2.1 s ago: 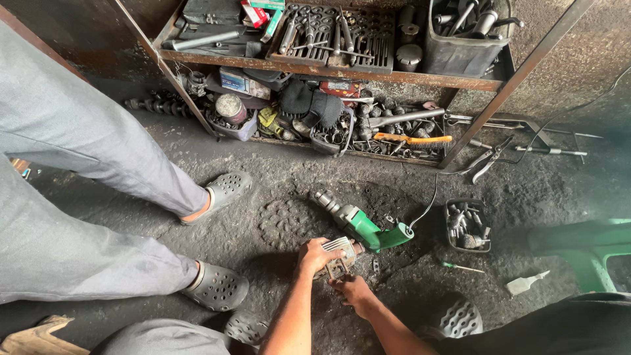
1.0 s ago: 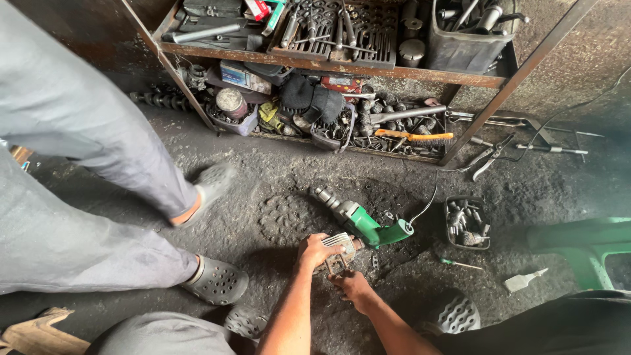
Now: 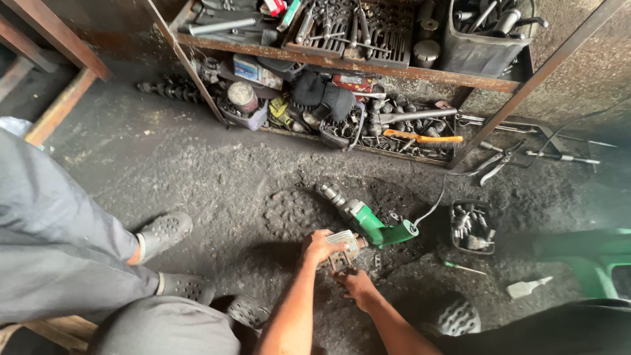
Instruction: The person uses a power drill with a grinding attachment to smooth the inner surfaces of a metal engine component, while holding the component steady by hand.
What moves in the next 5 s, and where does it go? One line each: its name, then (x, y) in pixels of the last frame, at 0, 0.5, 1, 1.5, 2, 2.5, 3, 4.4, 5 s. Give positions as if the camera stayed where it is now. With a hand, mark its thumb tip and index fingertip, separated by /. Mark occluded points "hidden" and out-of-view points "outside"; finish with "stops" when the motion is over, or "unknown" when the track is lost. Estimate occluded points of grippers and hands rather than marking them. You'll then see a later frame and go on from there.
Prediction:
right hand: (333, 273)/(338, 278) (332, 273)/(339, 278) (334, 272)/(335, 276) (337, 271)/(333, 274) (334, 270)/(334, 274) (335, 270)/(335, 275) (356, 257)/(353, 267) (457, 257)/(453, 253) (430, 253)/(432, 247)

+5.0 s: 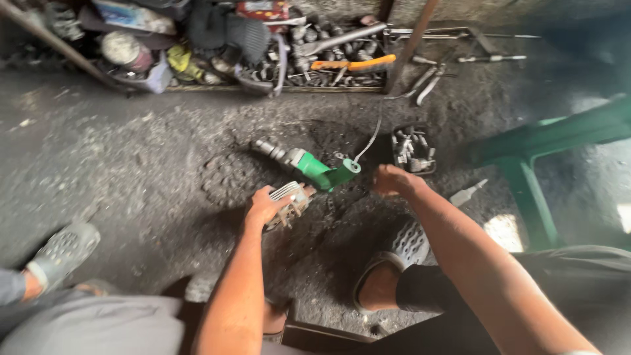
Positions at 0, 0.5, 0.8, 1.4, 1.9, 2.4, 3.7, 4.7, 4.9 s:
green power drill: (312, 167) (312, 167) (312, 167) (312, 167) (312, 167) (312, 167) (312, 167) (324, 174) (358, 175)
left hand: (291, 200)/(275, 192) (290, 202)/(272, 194) (292, 201)/(274, 192) (294, 204)/(280, 202) (291, 202)/(271, 192) (294, 205)/(272, 187) (262, 106)/(292, 112) (260, 188)/(250, 179) (276, 180)/(264, 175)
right hand: (381, 193)/(382, 187) (286, 231)/(292, 230) (289, 228)/(292, 229) (292, 228)/(292, 225) (324, 230)/(334, 227) (324, 182)/(316, 176) (282, 166)/(272, 129) (356, 187)/(327, 166) (390, 190)/(358, 159)

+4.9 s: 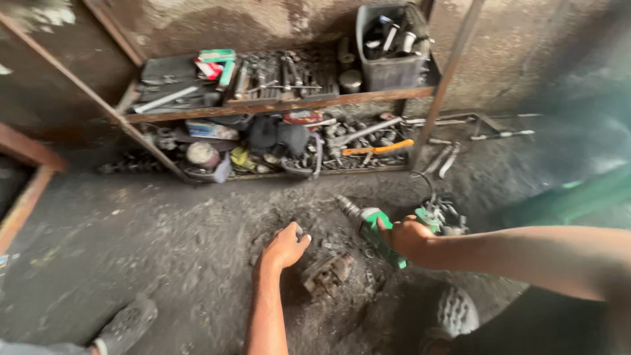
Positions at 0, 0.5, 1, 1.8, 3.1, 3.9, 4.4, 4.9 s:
green power drill: (382, 234) (481, 305) (469, 290) (459, 290) (441, 318) (439, 313) (446, 302) (449, 322)
left hand: (309, 240)/(298, 237) (362, 256)/(354, 248) (422, 210)/(420, 205) (424, 194)/(421, 197) (396, 280)/(391, 275) (396, 273)/(400, 276) (413, 270)/(414, 276) (423, 304)/(422, 313)
right hand: (413, 246)/(380, 219) (527, 333)/(492, 279) (490, 308)/(483, 290) (476, 307)/(467, 290) (461, 329)/(447, 302) (463, 331)/(444, 304) (482, 329)/(450, 307) (501, 324)/(462, 312)

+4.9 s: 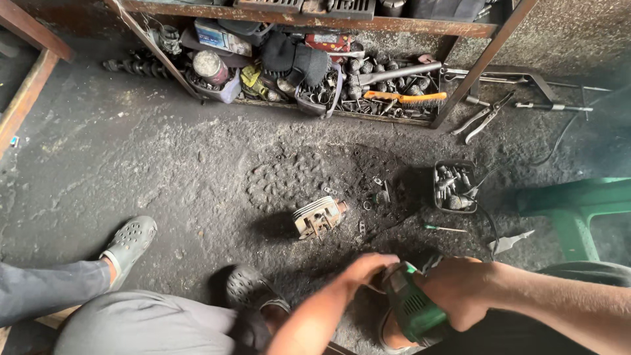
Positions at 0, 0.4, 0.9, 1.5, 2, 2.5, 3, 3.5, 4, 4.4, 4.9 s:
green power drill: (412, 301) (410, 279) (401, 298) (358, 302) (355, 297) (354, 294) (355, 290) (356, 290) (349, 299) stops
left hand: (399, 267)/(396, 275) (326, 185)/(310, 182) (329, 199)/(311, 201) (321, 202)/(305, 206) (323, 204)/(307, 206) (321, 201)/(306, 214) (321, 201)/(306, 211) (320, 208)/(307, 210) (323, 205)/(309, 207) (320, 204)/(305, 215) (320, 205)/(304, 214)
right hand: (463, 318)/(429, 293) (458, 288)/(431, 273) (439, 324)/(415, 267) (405, 333)/(373, 271) (401, 322)/(363, 271) (395, 314)/(357, 274) (394, 306)/(357, 271) (383, 302)/(361, 278) (389, 321)/(356, 283) (403, 323)/(351, 279) (395, 317)/(354, 279)

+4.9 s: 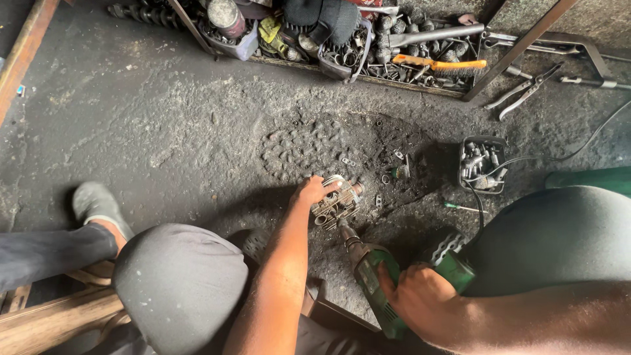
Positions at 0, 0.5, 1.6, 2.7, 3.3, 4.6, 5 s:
green power drill: (379, 282) (380, 280) (379, 278) (397, 280) (392, 277) (391, 228) (384, 238)
finned metal engine cylinder head: (335, 202) (335, 201) (333, 202) (342, 188) (347, 186) (337, 184) (338, 184)
left hand: (342, 185)/(324, 193) (342, 185)/(323, 193) (341, 185)/(323, 194) (350, 181)/(334, 178) (357, 170)/(338, 172) (336, 166)/(326, 170) (339, 162)/(328, 172)
right hand: (424, 304)/(383, 264) (423, 299)/(384, 262) (430, 299)/(382, 261) (436, 313)/(393, 266) (444, 317)/(414, 255) (412, 275)/(410, 234) (407, 282)/(402, 235)

